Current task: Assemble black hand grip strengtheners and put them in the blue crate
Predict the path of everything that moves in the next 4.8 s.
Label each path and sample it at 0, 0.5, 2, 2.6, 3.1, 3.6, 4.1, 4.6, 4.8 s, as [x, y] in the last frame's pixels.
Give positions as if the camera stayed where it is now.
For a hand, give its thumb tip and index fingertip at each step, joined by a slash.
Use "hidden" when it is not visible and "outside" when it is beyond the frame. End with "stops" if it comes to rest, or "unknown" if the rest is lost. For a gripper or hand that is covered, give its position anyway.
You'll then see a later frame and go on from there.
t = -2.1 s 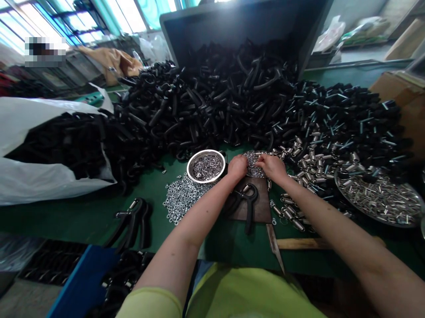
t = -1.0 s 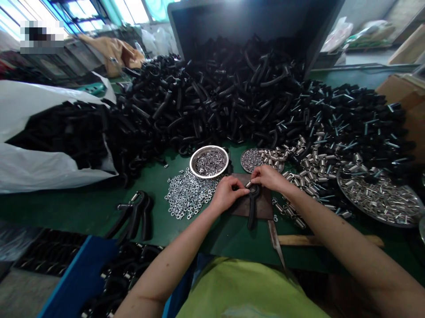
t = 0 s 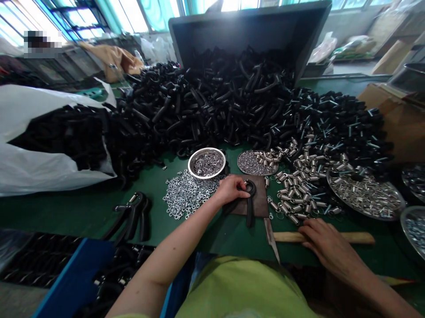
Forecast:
wooden-handled hammer: [308, 237] [286, 184] [297, 227] [284, 235] [287, 234] [291, 232] stops
black hand grip strengthener: [245, 199] [246, 198] [240, 193] [209, 195] [130, 214] stops
black gripper handle: hidden hidden hidden hidden hidden hidden [226, 130] [194, 196] [205, 204]
left hand: [249, 196]/[245, 189] [237, 203]/[246, 190] [237, 196]/[235, 195] [210, 197]/[208, 199] [122, 206]/[115, 208] [231, 139]/[237, 136] [229, 131]/[225, 128] [202, 199]/[201, 198] [200, 208]/[203, 206]
right hand: [307, 242]/[301, 237] [283, 196]/[276, 178] [294, 230]/[283, 212] [289, 244]/[281, 229] [285, 241]/[280, 227] [294, 231]/[287, 221] [280, 182]/[269, 180] [274, 186]/[272, 187] [273, 188]/[268, 188]

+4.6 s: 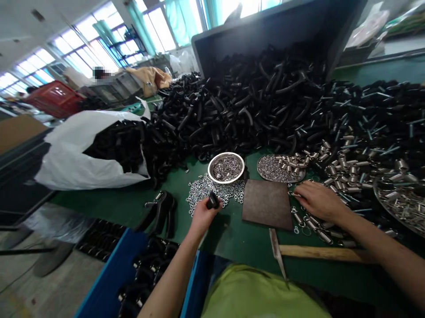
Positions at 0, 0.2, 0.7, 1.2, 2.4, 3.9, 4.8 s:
black gripper handle: [213, 201] [223, 208] [228, 209] [232, 212] [262, 222] [270, 227] [249, 221]
steel coil spring: hidden hidden [293, 199] [282, 212] [274, 214] [281, 218] [253, 207]
left hand: [220, 204]/[220, 203] [219, 212]/[221, 211] [223, 213]/[224, 209] [247, 217]/[245, 212] [281, 229]/[276, 226] [274, 217]/[277, 231] [248, 201]/[251, 209]
right hand: [299, 195]/[297, 196] [298, 198]/[292, 197] [298, 201]/[294, 201] [284, 212]/[281, 208] [270, 215]/[268, 212] [296, 182]/[293, 185] [281, 208]/[278, 202]

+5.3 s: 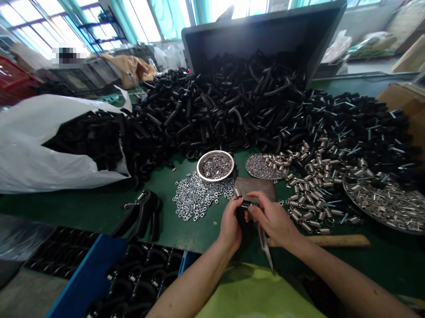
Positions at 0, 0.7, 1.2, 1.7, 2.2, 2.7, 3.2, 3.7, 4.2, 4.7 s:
black gripper handle: [241, 214] [241, 209] [244, 202] [245, 203] [246, 202] [246, 203] [245, 203] [228, 189] [234, 199] [237, 200]
steel coil spring: [238, 193] [238, 192] [249, 190] [249, 191] [250, 192] [248, 190] [245, 187] [243, 184] [241, 179] [240, 180]
left hand: [241, 200]/[242, 203] [242, 200]/[244, 199] [254, 211]/[244, 196] [255, 212]/[244, 193] [253, 213]/[244, 195] [253, 213]/[245, 196] [251, 216]/[246, 196] [241, 189]/[234, 183] [231, 181]/[235, 187] [233, 181]/[239, 187]
right hand: [248, 209]/[246, 199] [250, 208]/[249, 200] [249, 193]/[249, 200] [210, 170]/[212, 167] [230, 166]/[226, 163] [244, 190]/[245, 195] [255, 200]/[252, 194] [265, 172]/[264, 173] [264, 168]/[261, 168] [247, 187]/[246, 187]

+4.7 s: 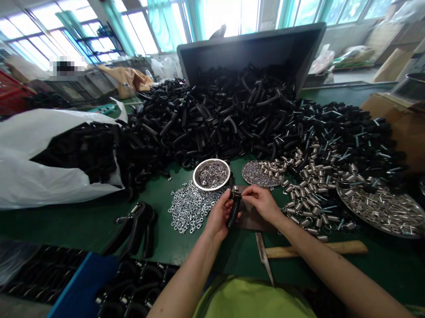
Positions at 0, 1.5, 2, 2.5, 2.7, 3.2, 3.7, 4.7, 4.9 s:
wooden-handled hammer: [301, 252] [309, 249] [281, 202] [302, 261] [298, 258] stops
black gripper handle: [234, 210] [245, 211] [244, 210] [245, 211] [245, 210] [244, 205] [265, 222] [254, 217] [255, 232]
black hooked gripper handle: hidden hidden hidden hidden hidden hidden [147, 171] [185, 190] [226, 214]
steel coil spring: [236, 189] [254, 201] [254, 201] [254, 201] [254, 201] [241, 195] [244, 194] [251, 194] [250, 194]
left hand: [229, 190]/[235, 196] [252, 224]/[246, 203] [253, 224]/[245, 203] [252, 223]/[245, 203] [253, 224]/[246, 204] [254, 213]/[240, 197] [163, 167]/[162, 165] [181, 173]/[189, 176] [246, 213]/[235, 199]
right hand: [243, 196]/[242, 196] [292, 252]/[282, 247] [279, 208]/[269, 193] [287, 258]/[272, 241] [278, 250]/[269, 237] [250, 197]/[250, 193] [259, 201]/[258, 203] [255, 200]/[252, 202] [258, 201]/[254, 207]

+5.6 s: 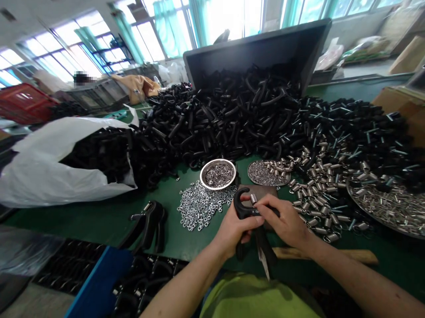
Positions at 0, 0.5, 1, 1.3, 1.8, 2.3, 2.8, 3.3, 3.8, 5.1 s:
wooden-handled hammer: [312, 255] [312, 255] [312, 255] [312, 255] [312, 255] [312, 255] [312, 255] [312, 255] [312, 255] [278, 210]
black gripper handle: [263, 238] [262, 232] [263, 236] [263, 215] stops
black hooked gripper handle: [239, 217] [242, 214] [244, 213] [247, 198] [242, 209] [242, 209] [242, 209] [243, 209] [244, 209] [245, 204]
adjustment screw with black knob: [259, 212] hidden hidden hidden hidden hidden [263, 202] [263, 202] hidden hidden
left hand: [263, 219]/[251, 200] [260, 226]/[246, 190] [262, 226]/[248, 194] [258, 203]/[250, 184] [218, 179]/[217, 178] [215, 172]/[214, 170] [220, 177]/[220, 178] [247, 198]/[249, 191] [249, 198]/[254, 193] [249, 209]/[248, 194]
right hand: [260, 209]/[259, 214] [249, 206]/[249, 213] [249, 203]/[251, 206] [250, 192]/[258, 196] [220, 177]/[221, 175] unknown

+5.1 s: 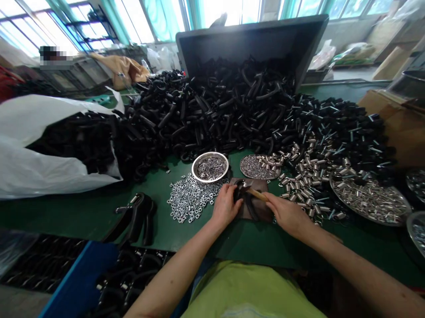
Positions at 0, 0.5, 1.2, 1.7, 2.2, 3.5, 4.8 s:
wooden-handled hammer: [268, 201] [304, 253] [302, 247] [302, 247] [302, 247] [301, 248] [282, 192]
black gripper handle: [250, 207] [236, 194] [238, 202] stops
black hooked gripper handle: [236, 196] [237, 188] [255, 205] stops
left hand: [241, 201]/[239, 187] [240, 194]/[240, 187] [244, 185]/[245, 178] [250, 171]/[249, 170] [251, 169]/[250, 168] [253, 194]/[249, 195] [254, 195]/[249, 195]
right hand: [270, 202]/[262, 193] [300, 259]/[281, 245] [256, 169]/[256, 168] [263, 166]/[262, 166] [256, 184]/[254, 184] [294, 244]/[287, 237] [285, 196]/[277, 188]

